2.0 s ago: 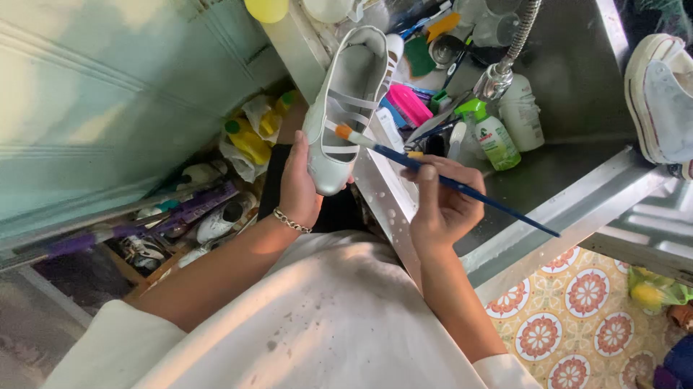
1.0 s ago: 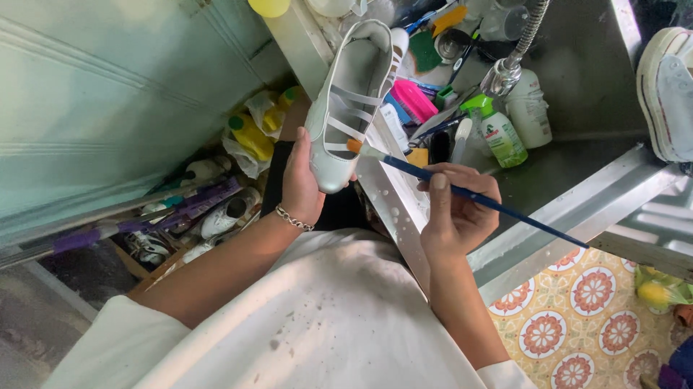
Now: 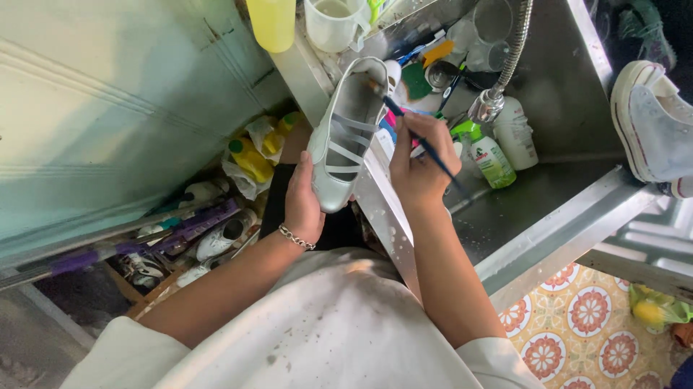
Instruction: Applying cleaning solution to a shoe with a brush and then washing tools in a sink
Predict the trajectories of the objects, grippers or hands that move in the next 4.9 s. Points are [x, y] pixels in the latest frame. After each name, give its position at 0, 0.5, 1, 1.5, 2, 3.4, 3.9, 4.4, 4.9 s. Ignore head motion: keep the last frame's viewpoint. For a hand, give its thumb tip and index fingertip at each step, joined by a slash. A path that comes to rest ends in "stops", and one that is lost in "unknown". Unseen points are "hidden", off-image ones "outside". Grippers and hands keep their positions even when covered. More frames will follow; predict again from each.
white strappy shoe with grey insole: [348, 133] [347, 133] [344, 137] [351, 130] [351, 129] [350, 132] [368, 150] [381, 153] [425, 163]
blue paintbrush with orange bristles: [419, 138] [428, 139] outside [479, 97] [458, 188] [468, 206] [461, 217] [459, 223] [554, 278]
left hand: [314, 150]/[328, 142] [310, 151]/[328, 144] [302, 153]/[336, 158] [305, 148]/[336, 154] [314, 148]/[329, 146] [307, 140]/[342, 156] [325, 172]/[359, 180] [330, 174]/[367, 185] [354, 182]/[389, 204]
right hand: [401, 117]/[405, 123] [404, 111]/[404, 119] outside [476, 85]/[474, 92] [454, 176]/[457, 184] [462, 190]/[466, 200] [479, 211]/[475, 220] [475, 217]/[472, 225] [569, 280]/[565, 290]

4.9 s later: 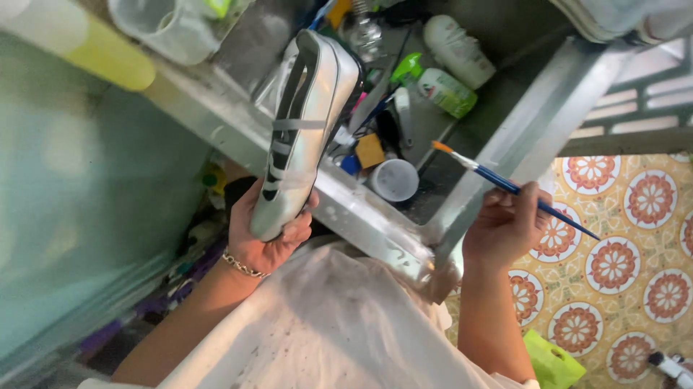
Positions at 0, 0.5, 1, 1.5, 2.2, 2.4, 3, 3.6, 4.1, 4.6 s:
white strappy shoe with grey insole: [304, 132] [535, 161] [560, 155] [553, 151] stops
white strappy shoe with tan insole: [278, 92] [278, 92] [278, 92] [292, 76] [371, 117] [396, 138] [409, 160] [438, 122] [437, 138] [396, 135]
blue paintbrush with orange bristles: [515, 190] [633, 270] [619, 277] [625, 260] [620, 246] [584, 242] [520, 234] [580, 249] [561, 250] [529, 236]
left hand: [263, 177]/[303, 185] [497, 158]/[501, 168] [507, 165]/[489, 176] [303, 134]/[293, 128] [357, 131]/[353, 122] [369, 201]/[377, 162] [358, 234]/[364, 194] [378, 166]/[395, 168] [373, 176]/[396, 176] [350, 173]/[373, 170]
right hand: [532, 186]/[531, 198] [653, 276]/[634, 276] [635, 283]/[618, 281] [641, 267]/[625, 268] [636, 254]/[638, 250] [601, 244]/[604, 260] [528, 234]/[536, 239] [597, 253]/[588, 259] [571, 243]/[577, 254] [527, 218]/[533, 231]

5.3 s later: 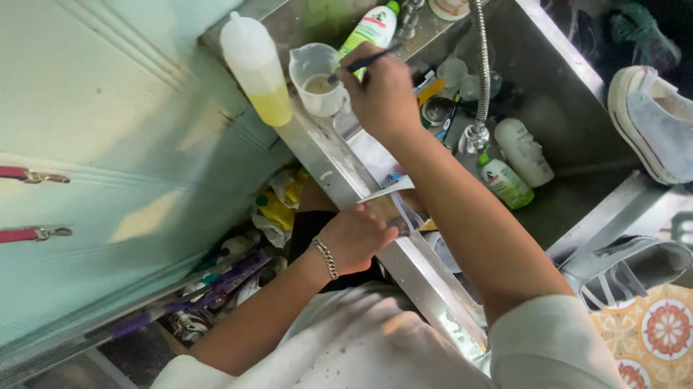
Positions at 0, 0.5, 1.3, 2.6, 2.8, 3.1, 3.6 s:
white strappy shoe with tan insole: [398, 211] [401, 202] [403, 198] [404, 199] [406, 200] [406, 200] [420, 210]
blue paintbrush with orange bristles: [368, 61] [435, 78] [502, 263] [507, 270] [510, 273] [526, 286] [527, 280]
left hand: [366, 246]/[385, 239] [373, 236]/[381, 240] [379, 235]/[380, 235] [373, 233]/[378, 237] [375, 231]/[379, 236] [375, 234]/[381, 237] [399, 252]/[396, 237]
right hand: [343, 70]/[347, 67] [413, 63]/[416, 73] [487, 248]/[495, 258] [486, 248]/[492, 260] [494, 256]/[499, 265] [516, 269]/[522, 281] [527, 278]/[537, 289]

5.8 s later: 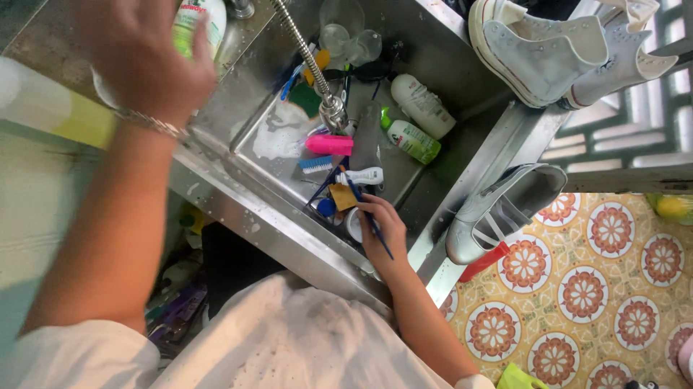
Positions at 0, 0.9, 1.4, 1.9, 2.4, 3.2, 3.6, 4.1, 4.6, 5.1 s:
clear plastic cup: [342, 15] [342, 15] [342, 15] [342, 15] [342, 15] [358, 162] [362, 152] [350, 157] [359, 149] [360, 150]
right hand: [362, 213]/[359, 208] [359, 196]/[356, 178] [360, 179]/[362, 159] [351, 122]/[343, 117] [340, 62]/[337, 59] [388, 165]/[386, 170] [353, 164]/[359, 164] [351, 169]/[355, 170] [358, 159]/[363, 162] [355, 162]/[362, 166]

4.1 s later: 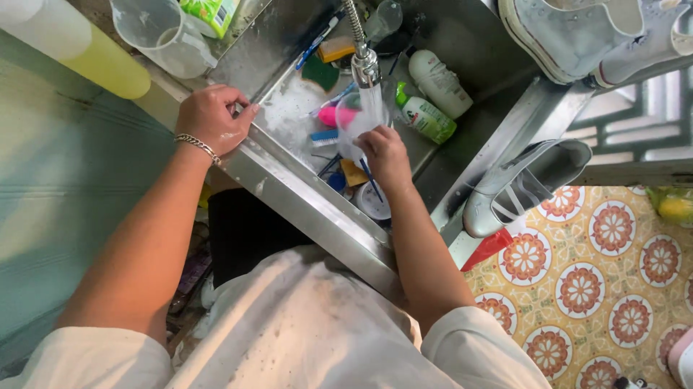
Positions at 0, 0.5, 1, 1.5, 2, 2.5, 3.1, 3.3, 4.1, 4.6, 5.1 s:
clear plastic cup: [361, 122] [371, 114] [371, 115] [355, 127] [402, 122] [368, 135] [387, 110] [360, 122] [384, 112] [384, 141] [346, 127]
right hand: [360, 137]/[364, 138] [368, 126]/[373, 129] [365, 129]/[372, 134] [371, 121]/[375, 131] [405, 130]/[399, 142] [354, 133]/[388, 116] [365, 117]/[400, 96] [348, 135]/[378, 103] [364, 125]/[399, 98] [380, 144]/[380, 107] [341, 123]/[334, 93]

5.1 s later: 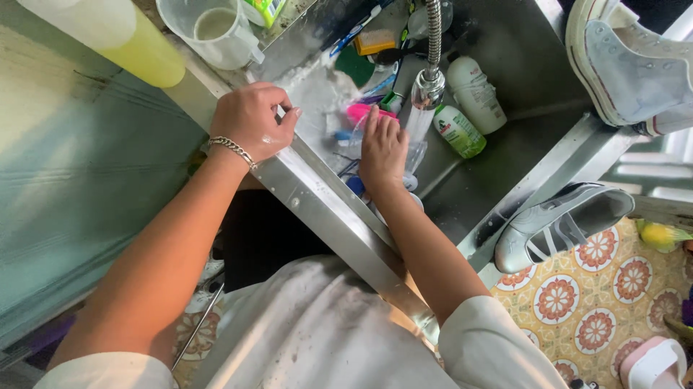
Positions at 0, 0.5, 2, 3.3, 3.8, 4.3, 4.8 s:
blue paintbrush with orange bristles: [408, 201] [408, 201] [408, 201] [408, 201] [408, 201] [408, 201] [380, 152]
clear plastic cup: [388, 149] [304, 98] [299, 99] stops
pink scrub brush: [368, 112] [368, 112] [410, 139] [436, 157] stops
small blue and white scrub brush: [346, 138] [346, 138] [346, 138] [340, 138] [445, 129] stops
left hand: [294, 115]/[288, 114] [290, 115]/[282, 115] [292, 110]/[280, 113] [292, 110]/[280, 111] [297, 108]/[283, 116] [302, 107]/[287, 115] [303, 103]/[288, 112]
right hand: [374, 135]/[373, 105] [296, 127]/[314, 87] [437, 126]/[407, 121] [343, 153]/[345, 130] [391, 145]/[399, 144] [352, 178]/[358, 146] [366, 154]/[354, 139]

